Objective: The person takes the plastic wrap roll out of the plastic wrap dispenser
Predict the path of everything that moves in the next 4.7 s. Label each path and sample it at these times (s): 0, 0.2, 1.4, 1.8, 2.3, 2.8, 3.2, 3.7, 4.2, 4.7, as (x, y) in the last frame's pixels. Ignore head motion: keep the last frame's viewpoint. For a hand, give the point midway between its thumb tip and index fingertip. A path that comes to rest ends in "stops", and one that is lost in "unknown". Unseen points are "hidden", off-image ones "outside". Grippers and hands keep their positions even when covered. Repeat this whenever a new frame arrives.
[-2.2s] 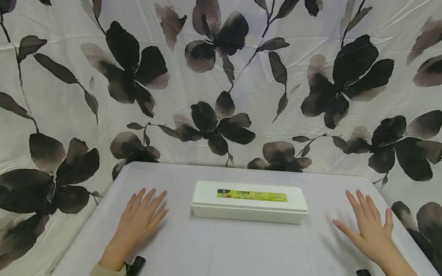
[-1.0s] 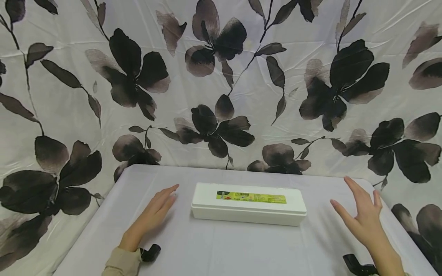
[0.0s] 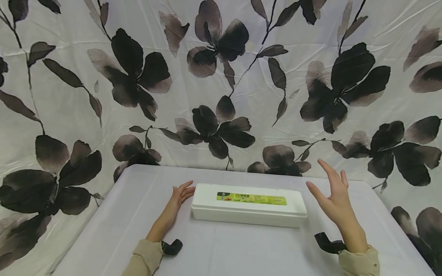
left hand: (180, 182) (182, 185) (199, 200) stops
right hand: (306, 171) (299, 168) (243, 179) (234, 191) (232, 200) stops

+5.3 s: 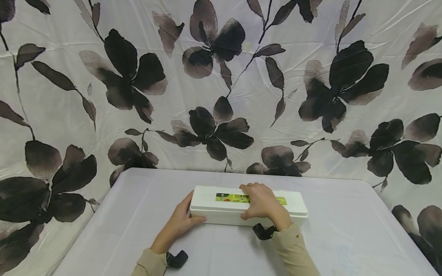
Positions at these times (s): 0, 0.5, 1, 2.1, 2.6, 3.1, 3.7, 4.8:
white dispenser lid with green label: (249, 200) (249, 200) (249, 201) (248, 197) (249, 197) (250, 194) (252, 191) (263, 200)
right hand: (235, 201) (234, 201) (234, 202) (235, 200) (235, 203) (235, 200) (237, 194) (247, 201)

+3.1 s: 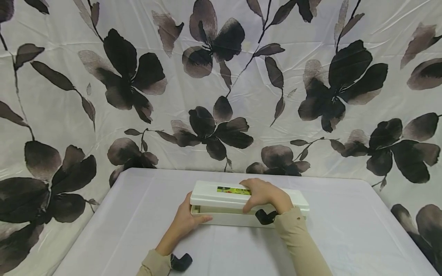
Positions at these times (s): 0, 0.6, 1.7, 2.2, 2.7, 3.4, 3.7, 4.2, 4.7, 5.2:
white dispenser lid with green label: (250, 194) (252, 191) (263, 200) (280, 206) (296, 205) (323, 206) (332, 208) (347, 211) (356, 212) (360, 216)
right hand: (235, 199) (237, 193) (247, 200) (261, 204) (274, 202) (299, 201) (306, 202) (326, 202) (334, 205) (342, 210)

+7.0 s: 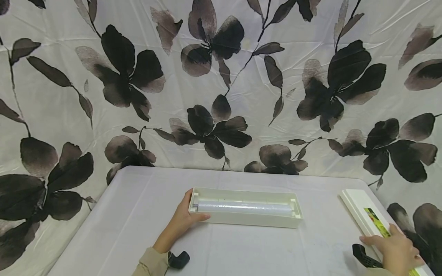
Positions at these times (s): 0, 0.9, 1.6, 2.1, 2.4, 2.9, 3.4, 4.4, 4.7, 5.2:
right hand: (372, 234) (371, 233) (372, 233) (374, 231) (374, 219) (364, 205) (345, 189) (314, 177) (307, 175) (296, 176)

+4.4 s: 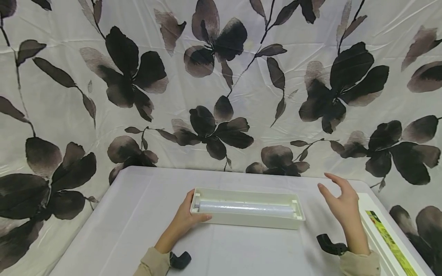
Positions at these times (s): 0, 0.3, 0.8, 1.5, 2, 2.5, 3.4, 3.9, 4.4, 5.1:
right hand: (316, 178) (309, 176) (298, 177) (274, 188) (263, 197) (259, 205) stops

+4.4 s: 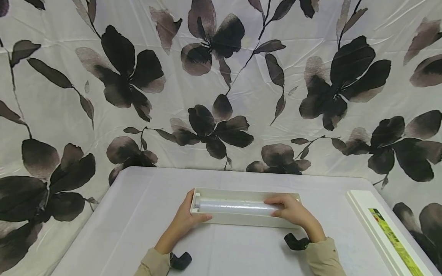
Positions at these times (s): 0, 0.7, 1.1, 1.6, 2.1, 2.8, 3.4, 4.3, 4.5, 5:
clear plastic wrap roll: (247, 207) (247, 206) (248, 206) (247, 205) (247, 202) (247, 194) (249, 191) (264, 190) (270, 188) (285, 183)
right hand: (261, 207) (262, 206) (262, 205) (262, 204) (262, 202) (263, 197) (265, 194) (280, 194) (286, 194) (299, 191)

